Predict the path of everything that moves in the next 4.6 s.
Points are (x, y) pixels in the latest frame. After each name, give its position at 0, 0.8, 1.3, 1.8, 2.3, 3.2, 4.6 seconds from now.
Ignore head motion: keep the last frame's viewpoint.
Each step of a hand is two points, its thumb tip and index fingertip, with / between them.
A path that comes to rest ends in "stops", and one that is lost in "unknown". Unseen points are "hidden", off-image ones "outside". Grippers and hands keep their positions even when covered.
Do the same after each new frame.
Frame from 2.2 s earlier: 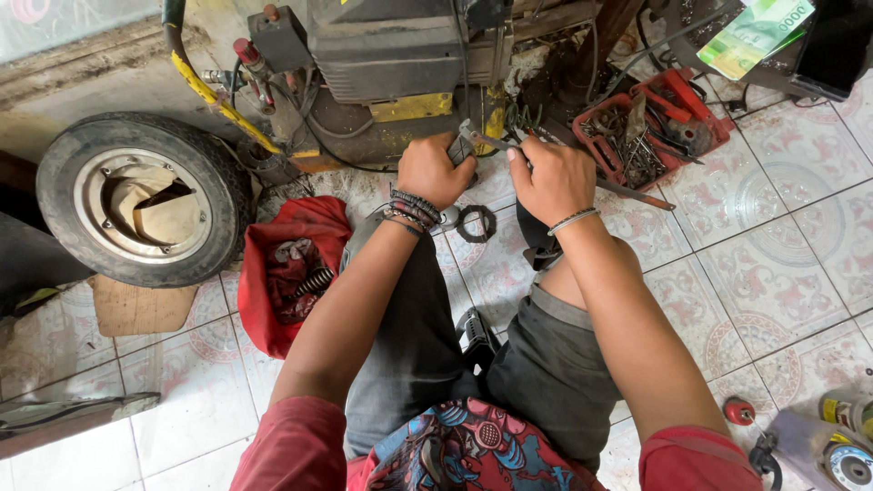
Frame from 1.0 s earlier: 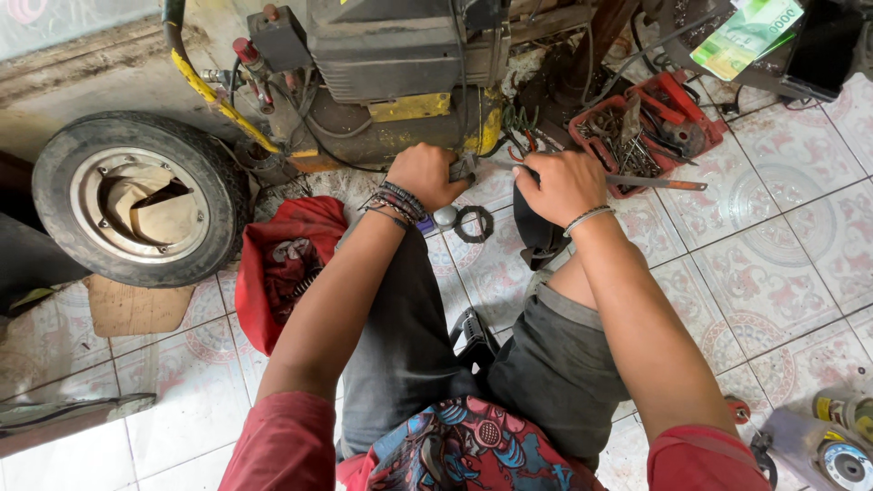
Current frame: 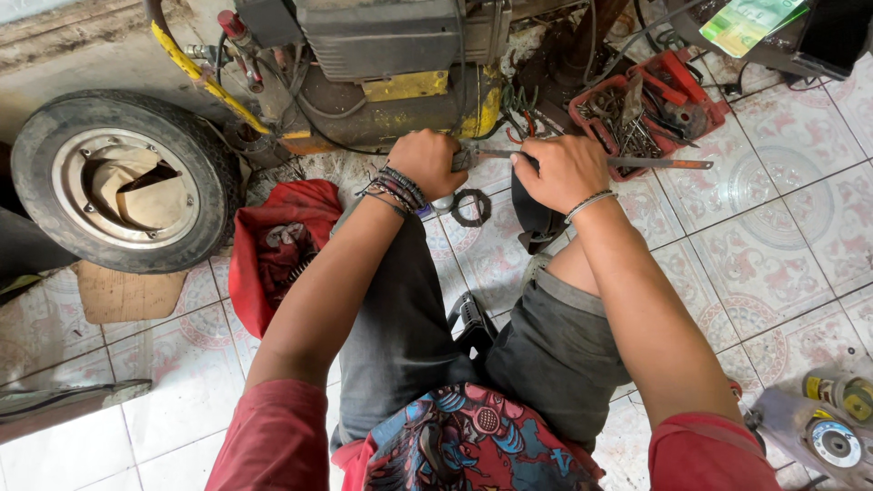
small grey metal part: (462, 158) (465, 160) (464, 157) (465, 156) (464, 156) (462, 154) (462, 105)
left hand: (463, 175)/(448, 165) (467, 176)/(451, 166) (465, 174)/(452, 162) (466, 172)/(453, 159) (466, 172)/(453, 160) (467, 172)/(452, 155) (475, 126)/(462, 127)
right hand: (520, 159)/(533, 162) (519, 160)/(529, 164) (522, 159)/(530, 162) (523, 157)/(530, 161) (520, 160)/(531, 164) (517, 160)/(526, 163) (518, 120)/(515, 118)

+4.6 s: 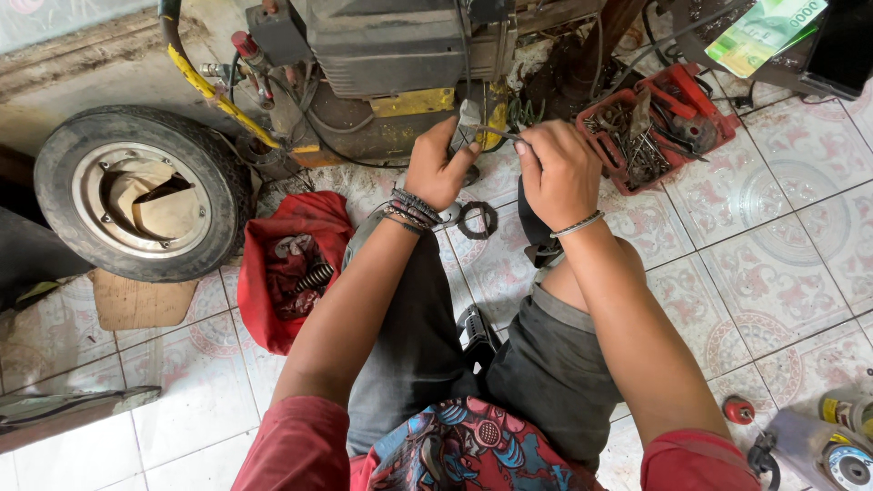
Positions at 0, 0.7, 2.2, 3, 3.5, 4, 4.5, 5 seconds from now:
hacksaw blade with orange tip: (603, 169) (598, 175) (589, 174) stops
left hand: (478, 146)/(465, 147) (472, 143)/(458, 146) (468, 135)/(460, 150) stops
right hand: (521, 141)/(518, 138) (513, 142)/(511, 136) (503, 137)/(503, 135) stops

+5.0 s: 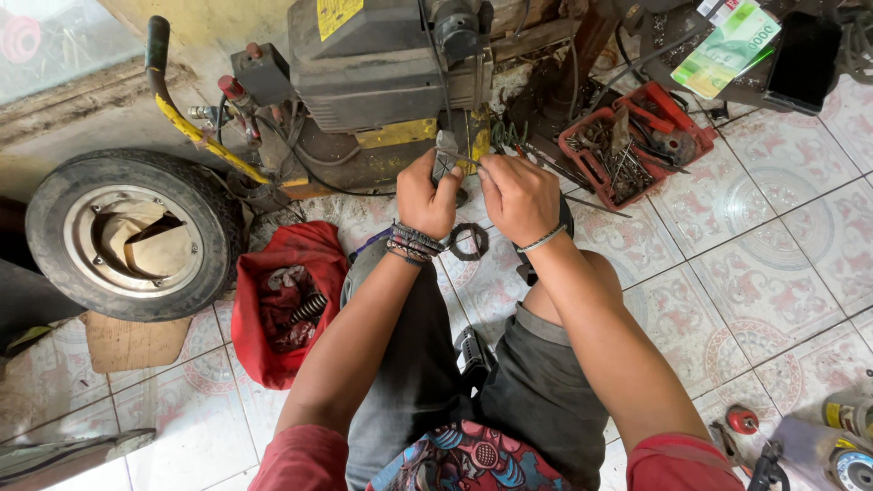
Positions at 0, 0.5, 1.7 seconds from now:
small grey metal part: (445, 154) (465, 155) (492, 154)
hacksaw blade with orange tip: (567, 198) (579, 195) (603, 179)
left hand: (453, 169)/(448, 182) (476, 175)/(461, 184) (503, 170)/(484, 176)
right hand: (482, 169)/(479, 163) (495, 168)/(489, 164) (524, 160)/(523, 162)

